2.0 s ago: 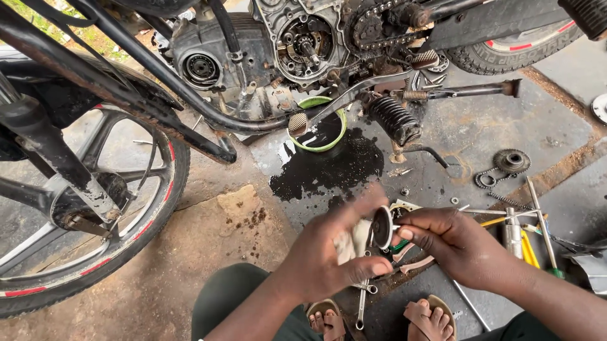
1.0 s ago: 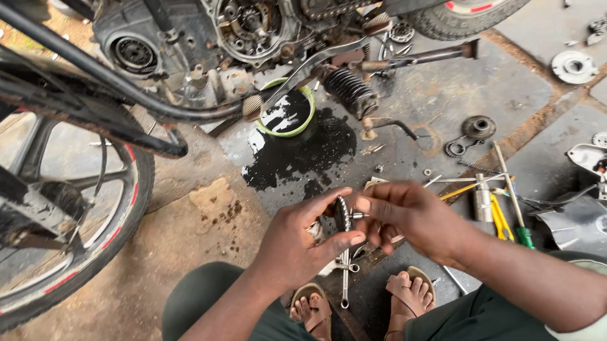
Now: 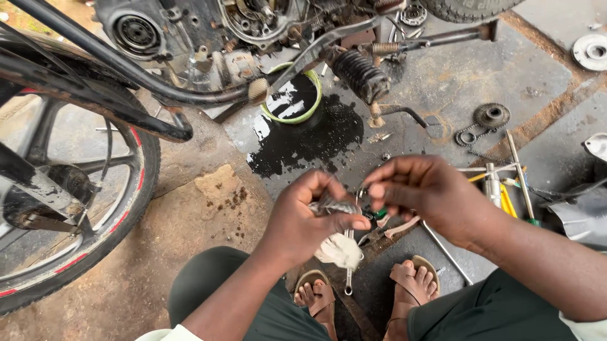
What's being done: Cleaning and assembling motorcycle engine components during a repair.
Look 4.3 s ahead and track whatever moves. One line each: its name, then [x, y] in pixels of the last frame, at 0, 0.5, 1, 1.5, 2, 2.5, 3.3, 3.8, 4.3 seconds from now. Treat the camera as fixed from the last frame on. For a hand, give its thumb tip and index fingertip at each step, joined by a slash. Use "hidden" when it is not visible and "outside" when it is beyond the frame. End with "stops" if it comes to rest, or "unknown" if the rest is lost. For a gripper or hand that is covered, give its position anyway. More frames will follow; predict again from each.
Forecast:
dark sprocket with silver teeth: [337, 207] [350, 190] [347, 199] [352, 206] [357, 214] [362, 196] [360, 214] stops
short steel shaft: [363, 193] [364, 197] [371, 200] [371, 205] [383, 208] [377, 196] [372, 211] stops
dirty white rag: [339, 250] [347, 245] [335, 248] [331, 257] [335, 262] [335, 257] [284, 234] [320, 260] [313, 272]
left hand: [359, 216]/[346, 190] [344, 199]/[354, 188] [357, 219]/[356, 175] [351, 205]/[363, 197] [359, 213]/[364, 206] [349, 249]/[363, 219] [225, 183]/[272, 178] [349, 220]/[356, 169] [361, 223]/[349, 161]
right hand: [379, 194]/[369, 191] [375, 208]/[364, 193] [379, 211]/[366, 192] [378, 217]/[371, 194] [379, 224]/[373, 203] [382, 206]/[374, 206] [371, 220]/[366, 208] [377, 217]/[370, 209] [380, 217]/[371, 206]

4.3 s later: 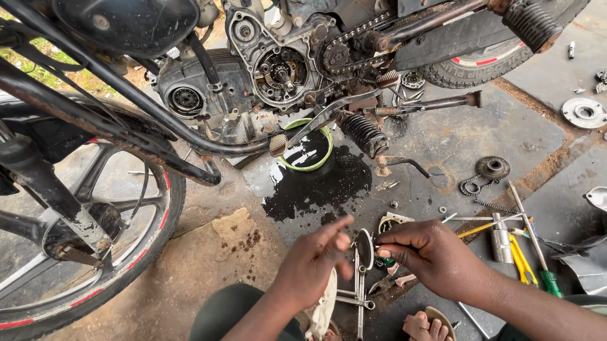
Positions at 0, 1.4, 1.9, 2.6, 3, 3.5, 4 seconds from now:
dark sprocket with silver teeth: [364, 249] [367, 257] [352, 237] [345, 218] [291, 200] [327, 209] [320, 203]
short steel shaft: [377, 248] [379, 248] [383, 233] [370, 267] [413, 238] [364, 270] [348, 262]
dirty white rag: [323, 305] [335, 301] [348, 286] [357, 261] [318, 251] [347, 281] [338, 245]
left hand: [365, 259]/[354, 204] [369, 252]/[360, 265] [360, 243]/[352, 239] [351, 223]/[356, 214] [294, 197]/[298, 201] [324, 209]/[328, 206] [322, 208]/[327, 200]
right hand: [383, 255]/[374, 245] [381, 254]/[380, 247] [386, 238]/[380, 238] [365, 277]/[365, 263] [436, 253]/[428, 243] [374, 283]/[363, 273] [359, 274]/[349, 258]

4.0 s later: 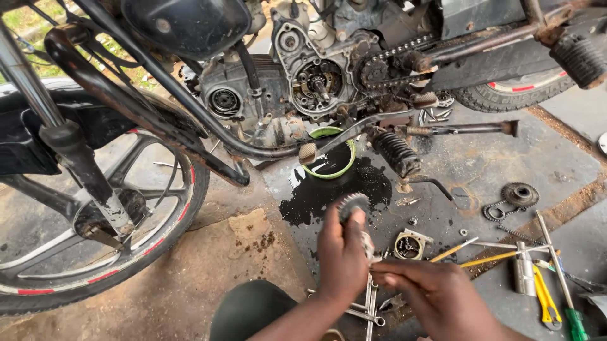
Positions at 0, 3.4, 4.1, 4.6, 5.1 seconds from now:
dark sprocket with silver teeth: [354, 207] hidden [369, 197] [375, 192] [371, 191]
dirty white rag: [368, 250] hidden [348, 224] [348, 235] [332, 211]
left hand: [356, 212]/[360, 205] [389, 286]/[384, 283] [358, 207]/[370, 184] [368, 205]/[366, 202] [356, 200]/[357, 190]
right hand: [386, 282]/[377, 265] [323, 105]/[322, 108] [382, 210]/[378, 187] [389, 200]/[387, 181] [390, 201]/[390, 194]

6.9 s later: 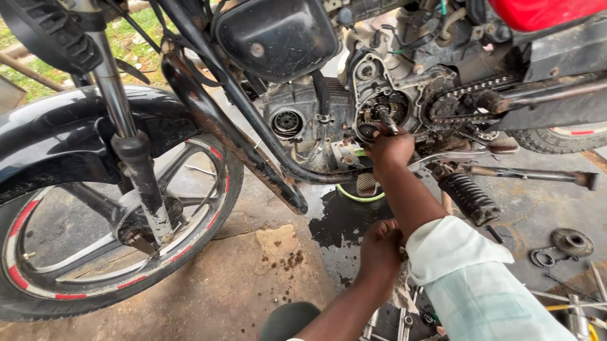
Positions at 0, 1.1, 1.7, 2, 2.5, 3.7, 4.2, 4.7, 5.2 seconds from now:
dirty white rag: [403, 287] [411, 299] [415, 305] stops
left hand: [402, 230]/[408, 232] [408, 240]/[415, 238] [416, 240]/[420, 242] [421, 243]/[426, 242] [423, 245]/[428, 245] [420, 245]/[425, 247] [419, 245]/[422, 249] [422, 248]/[427, 246] [425, 247]/[430, 247]
right hand: [380, 134]/[377, 127] [381, 132]/[385, 129] [373, 133]/[383, 135] [375, 128]/[385, 130] [373, 124]/[387, 130] [367, 127]/[379, 132] [365, 124]/[382, 133] [376, 126]/[394, 130] [377, 127]/[398, 131]

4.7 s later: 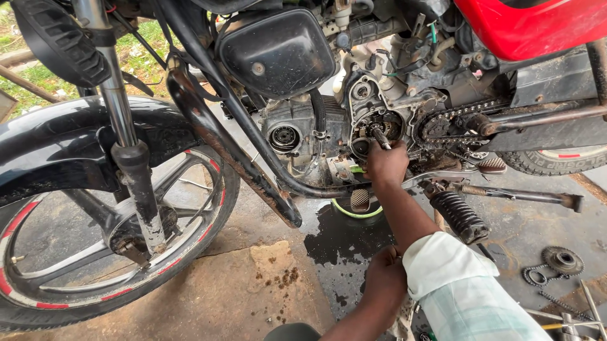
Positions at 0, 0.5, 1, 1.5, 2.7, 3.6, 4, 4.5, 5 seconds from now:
dirty white rag: [406, 317] [406, 318] [410, 317] hidden hidden hidden [365, 312] [361, 313] [358, 307]
left hand: [411, 260]/[415, 258] [414, 259]/[418, 259] [422, 272]/[422, 271] [433, 292]/[424, 284] [441, 305]/[429, 293] [436, 315]/[427, 307] [435, 317]/[426, 310] [435, 323]/[427, 314] [433, 331]/[418, 317]
right hand: [368, 140]/[385, 145] [370, 141]/[390, 146] [355, 169]/[368, 153] [353, 173]/[373, 141] [353, 172]/[363, 133] [352, 169]/[369, 134] [351, 168]/[369, 133] [350, 167]/[369, 142] [348, 162]/[374, 140]

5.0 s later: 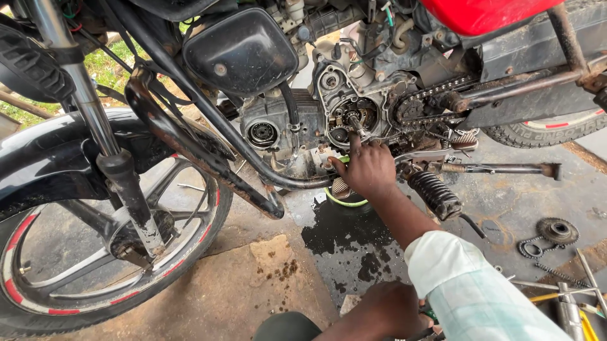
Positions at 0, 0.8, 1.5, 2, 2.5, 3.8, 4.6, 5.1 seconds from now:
dirty white rag: [350, 304] [313, 320] [313, 320] [313, 320] [313, 320] [313, 320] [313, 320] hidden
small black gear with metal hub: hidden outside outside outside [569, 325] [545, 314] [550, 316] hidden
left hand: [428, 325]/[413, 312] outside/[379, 315] outside/[375, 314] outside/[386, 321] outside/[382, 318] outside/[383, 313] outside/[381, 317] [380, 261]/[363, 241]
right hand: [334, 159]/[360, 135] outside outside outside outside/[546, 333] [548, 320]/[531, 325] outside/[537, 324] unknown

